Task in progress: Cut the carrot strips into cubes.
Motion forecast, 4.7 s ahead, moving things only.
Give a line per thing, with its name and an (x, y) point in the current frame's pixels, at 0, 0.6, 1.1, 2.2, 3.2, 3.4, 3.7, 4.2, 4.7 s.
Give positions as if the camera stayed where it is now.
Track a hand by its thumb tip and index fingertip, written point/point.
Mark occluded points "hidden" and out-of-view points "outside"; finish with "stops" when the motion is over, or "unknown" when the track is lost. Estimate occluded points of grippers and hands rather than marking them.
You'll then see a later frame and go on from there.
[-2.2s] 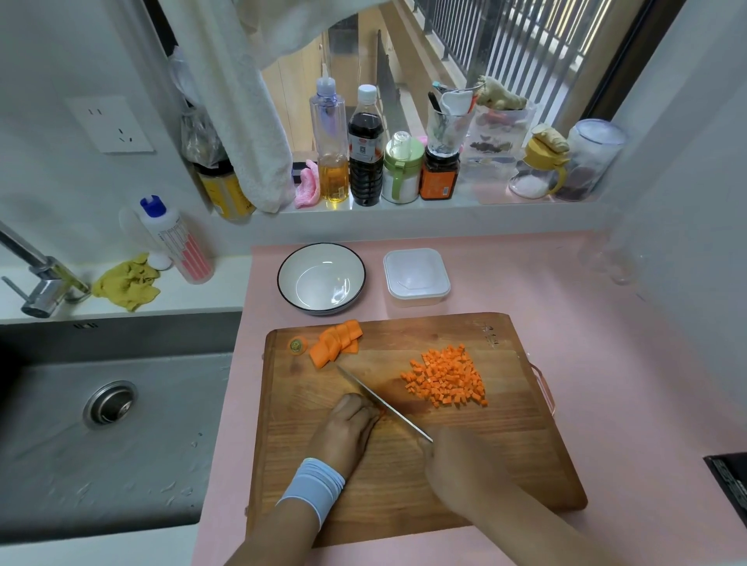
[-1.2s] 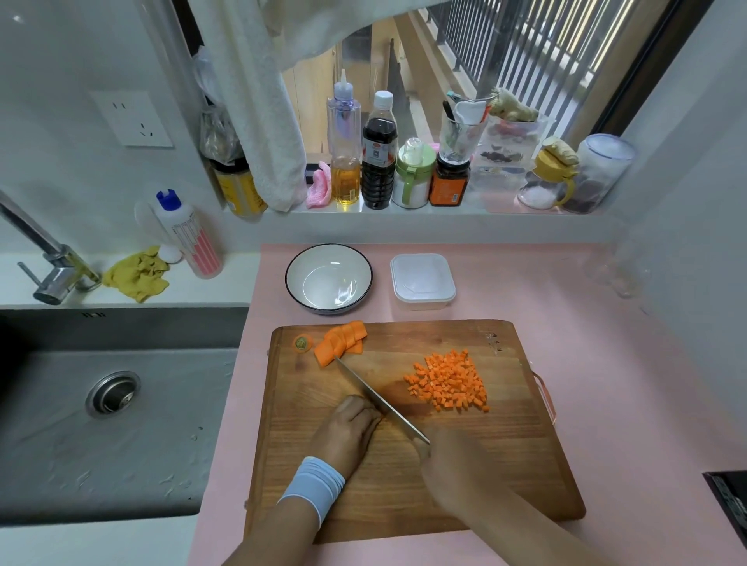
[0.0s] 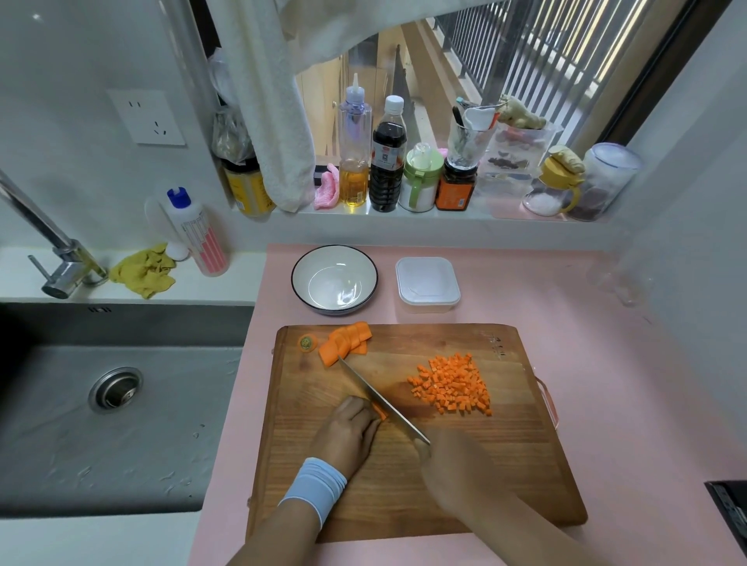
steel cleaver with black handle: (390, 406) (377, 396) (377, 396) (393, 423) (411, 377) (413, 376) (416, 380) (409, 387) (410, 396)
bunch of carrot strips: (379, 412) (381, 420) (380, 419) (388, 393) (387, 411) (390, 411) (387, 417) (378, 413) (376, 417)
left hand: (378, 414)/(376, 419) (376, 417)/(378, 419) (374, 416)/(374, 415) (386, 396)/(389, 391) (380, 398)/(388, 391) (392, 400)/(397, 389) (398, 426)/(391, 417) (386, 428)/(386, 384) (370, 426)/(375, 399)
right hand: (420, 438)/(422, 451) (406, 430)/(408, 445) (410, 434)/(408, 447) (467, 447)/(439, 436) (435, 412)/(441, 436) (436, 412)/(441, 435) (441, 416)/(446, 440) (432, 422)/(431, 444) (431, 431)/(435, 453)

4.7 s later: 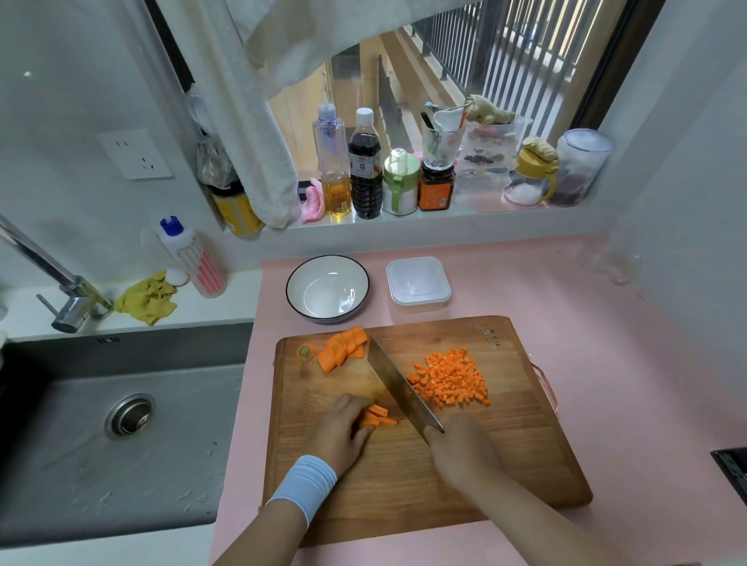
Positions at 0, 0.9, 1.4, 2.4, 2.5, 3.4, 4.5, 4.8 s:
bunch of carrot strips: (377, 417) (385, 427) (388, 430) (382, 431) (382, 420) (385, 421) (381, 424) (389, 424)
left hand: (372, 426)/(374, 399) (389, 437)/(386, 407) (397, 445)/(395, 421) (386, 394)/(383, 393) (403, 428)/(389, 415) (380, 400)/(381, 403) (384, 440)/(380, 402) (396, 431)/(385, 401)
right hand: (428, 424)/(434, 445) (424, 441)/(429, 468) (434, 439)/(433, 459) (433, 429)/(436, 453) (430, 429)/(433, 453) (430, 420)/(427, 441) (426, 435)/(432, 461) (430, 437)/(436, 464)

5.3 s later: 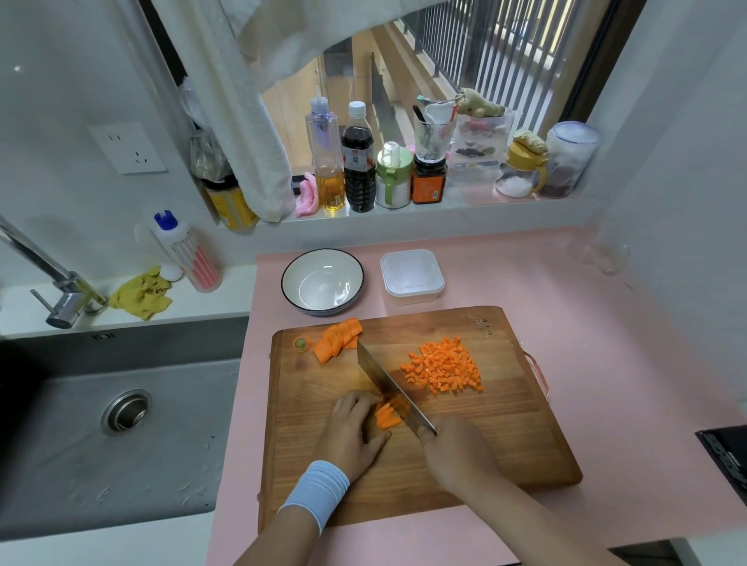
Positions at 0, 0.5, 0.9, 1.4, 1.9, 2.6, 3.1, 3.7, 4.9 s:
left hand: (387, 431)/(383, 402) (393, 421)/(389, 421) (375, 400)/(377, 394) (375, 392)/(377, 392) (387, 430)/(385, 413) (404, 430)/(395, 432) (391, 439)/(385, 417) (389, 424)/(387, 426) (386, 431)/(388, 432)
right hand: (422, 425)/(429, 449) (421, 424)/(425, 445) (436, 418)/(434, 434) (429, 419)/(429, 436) (425, 430)/(436, 453) (431, 423)/(438, 448) (429, 427)/(438, 450) (425, 430)/(437, 454) (409, 422)/(407, 435)

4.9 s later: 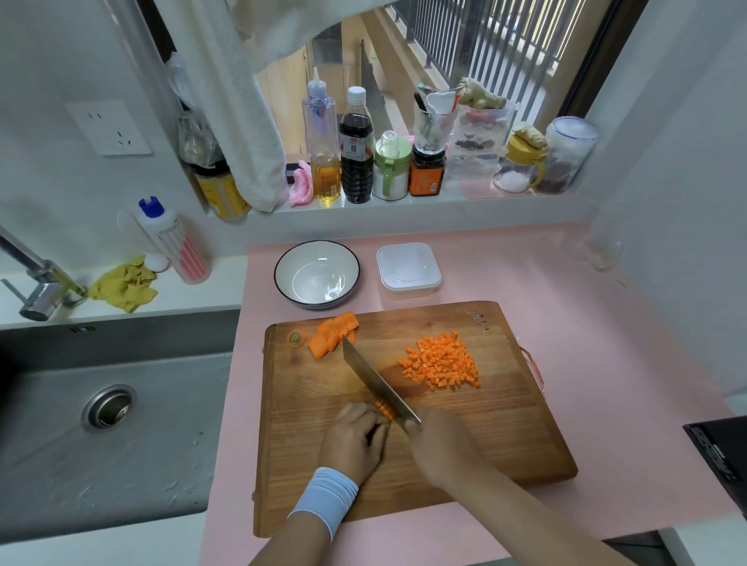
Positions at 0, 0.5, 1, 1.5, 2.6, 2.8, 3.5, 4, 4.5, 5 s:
steel cleaver with black handle: (382, 389) (392, 409) (373, 389) (376, 393) (374, 390) (396, 378) (405, 400) (409, 407) (397, 385) (421, 370)
bunch of carrot strips: (384, 411) (384, 420) (382, 422) (384, 420) (383, 426) (381, 392) (400, 380) (400, 390) (385, 412) hidden
left hand: (384, 428)/(386, 428) (383, 429)/(385, 429) (387, 428)/(385, 422) (378, 429)/(381, 428) (380, 424)/(382, 426) (387, 408)/(389, 410) (385, 379)/(407, 385) (379, 386)/(414, 386) (301, 357)/(327, 347) (310, 357)/(326, 342)
right hand: (409, 418)/(407, 432) (422, 439)/(426, 456) (401, 420)/(404, 433) (403, 423)/(404, 438) (402, 422)/(409, 439) (422, 405)/(425, 425) (478, 428)/(446, 409) (457, 428)/(433, 418) (426, 412)/(429, 429) (442, 398)/(438, 416)

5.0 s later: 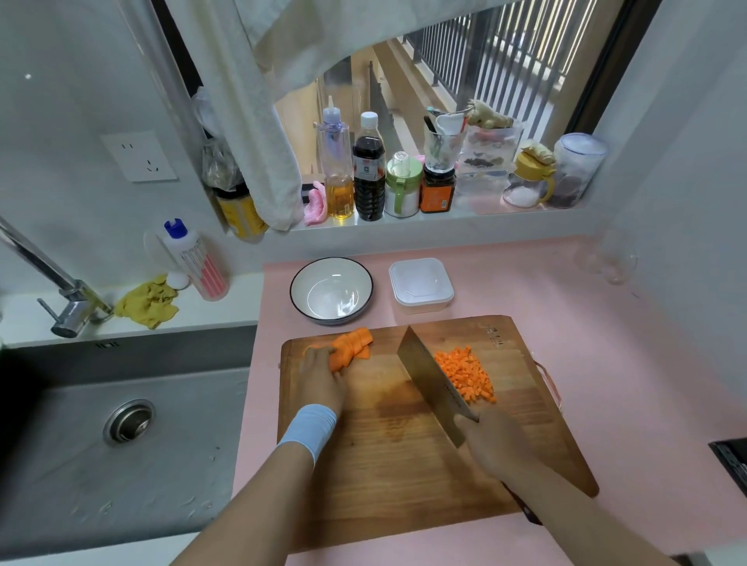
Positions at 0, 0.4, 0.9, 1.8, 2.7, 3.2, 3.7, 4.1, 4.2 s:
steel cleaver with black handle: (437, 386) (392, 373) (392, 378) (396, 406) (391, 400) (391, 410) (390, 401) (390, 405) (389, 408)
small stack of carrot slices: (338, 358) (338, 359) (374, 399) (391, 408) (390, 414) (387, 412) (392, 416) stops
left hand: (326, 372)/(342, 358) (336, 369)/(335, 354) (381, 405)/(363, 389) (390, 420)/(393, 419) (389, 418)/(390, 420) (390, 419)/(394, 414) (390, 418)/(391, 417) stops
right hand: (458, 414)/(455, 433) (412, 401)/(419, 428) (416, 407)/(419, 432) (429, 421)/(415, 410) (436, 430)/(426, 437) (435, 429)/(424, 423) (437, 428)/(434, 442) (433, 427)/(429, 435) (433, 430)/(430, 434)

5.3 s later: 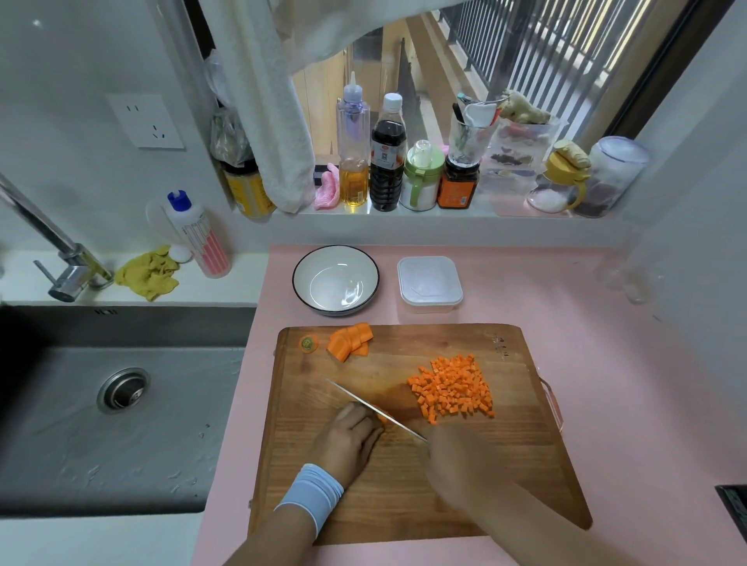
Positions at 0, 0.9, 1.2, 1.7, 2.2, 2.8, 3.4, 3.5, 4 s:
steel cleaver with black handle: (383, 414) (374, 403) (377, 408) (377, 407) (367, 400) (378, 410) (372, 403) (380, 401) (380, 431)
small stack of carrot slices: (383, 419) (381, 418) (384, 423) (384, 423) (383, 423) (383, 427) (384, 430) (381, 426) (376, 401)
left hand: (381, 422)/(379, 427) (380, 423)/(379, 426) (381, 424)/(379, 426) (381, 424)/(380, 426) (378, 426)/(378, 426) (379, 424)/(378, 426) (377, 428)/(381, 428) (370, 428)/(377, 425) (357, 377)/(358, 379)
right hand: (426, 442)/(422, 446) (419, 436)/(420, 454) (413, 434)/(417, 447) (413, 434)/(420, 452) (404, 426)/(410, 444) (412, 434)/(421, 450) (406, 430)/(417, 452) (409, 425)/(423, 447) (454, 442)/(425, 434)

